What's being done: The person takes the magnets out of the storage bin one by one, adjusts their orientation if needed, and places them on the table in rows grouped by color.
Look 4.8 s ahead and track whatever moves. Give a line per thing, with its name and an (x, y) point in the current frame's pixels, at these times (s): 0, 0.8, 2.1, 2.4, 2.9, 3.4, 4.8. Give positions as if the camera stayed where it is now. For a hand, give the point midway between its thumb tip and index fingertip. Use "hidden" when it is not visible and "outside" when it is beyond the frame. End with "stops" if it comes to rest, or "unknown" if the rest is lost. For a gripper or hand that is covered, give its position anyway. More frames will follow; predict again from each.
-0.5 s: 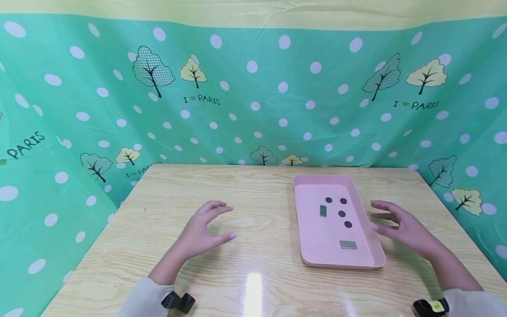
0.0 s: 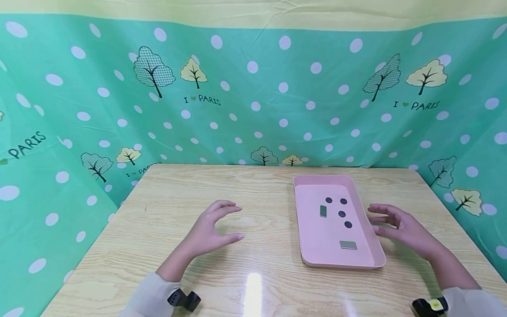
left hand: (238, 224) (251, 226) (276, 226) (286, 227) (298, 226) (312, 220) (333, 215)

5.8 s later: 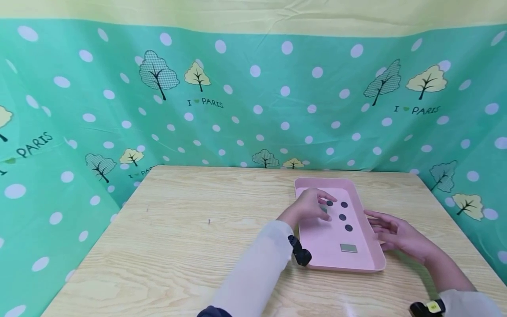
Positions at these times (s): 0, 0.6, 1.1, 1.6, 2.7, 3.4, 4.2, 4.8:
small rectangular metal magnet: (324, 210) (325, 215) (331, 222) (329, 222) (329, 210) (313, 205) (281, 207) (280, 208)
left hand: (333, 213) (328, 221) (329, 226) (328, 226) (329, 211) (310, 205) (279, 206) (277, 211)

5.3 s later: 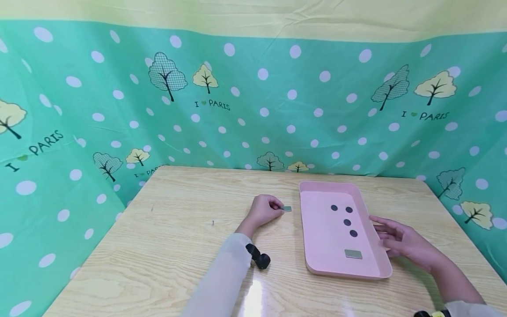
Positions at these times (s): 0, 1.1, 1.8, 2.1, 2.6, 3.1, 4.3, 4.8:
left hand: (281, 211) (272, 206) (283, 203) (292, 205) (309, 207) (323, 212) (349, 236) (358, 245)

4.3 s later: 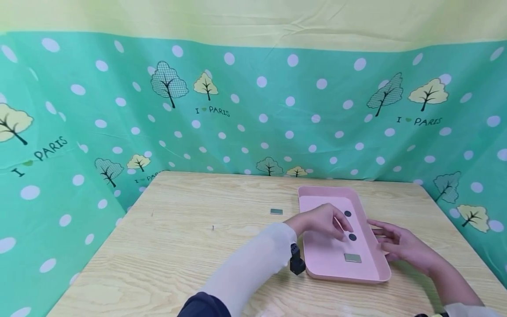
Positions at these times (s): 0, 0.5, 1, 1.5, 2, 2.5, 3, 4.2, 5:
small rectangular metal magnet: (353, 258) (353, 258) (353, 258) (353, 258) (353, 258) (347, 254) (345, 250) (336, 238) (317, 226)
left hand: (348, 239) (356, 247) (358, 250) (354, 259) (353, 263) (346, 261) (345, 257) (336, 245) (318, 231)

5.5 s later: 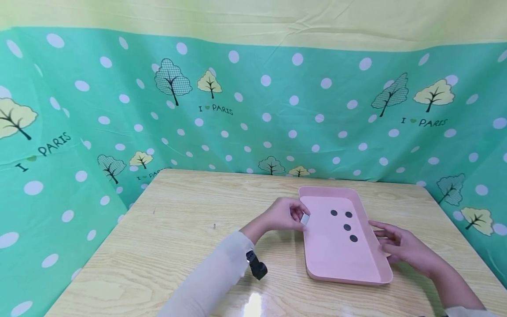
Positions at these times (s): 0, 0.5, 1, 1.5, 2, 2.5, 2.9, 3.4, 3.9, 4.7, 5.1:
small rectangular metal magnet: (305, 219) (289, 215) (274, 211) (259, 209) (253, 208) (248, 207) stops
left hand: (305, 225) (290, 220) (275, 215) (260, 212) (252, 210) (250, 209) (248, 208) (248, 207) (248, 208) (261, 206) (272, 207)

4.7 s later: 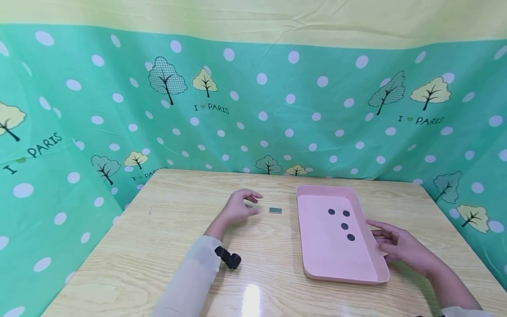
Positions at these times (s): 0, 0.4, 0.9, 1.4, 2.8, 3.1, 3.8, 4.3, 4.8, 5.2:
left hand: (258, 205) (269, 206) (284, 208) (299, 207) (332, 206) (333, 210) (334, 213) (335, 222) (337, 217) (336, 215)

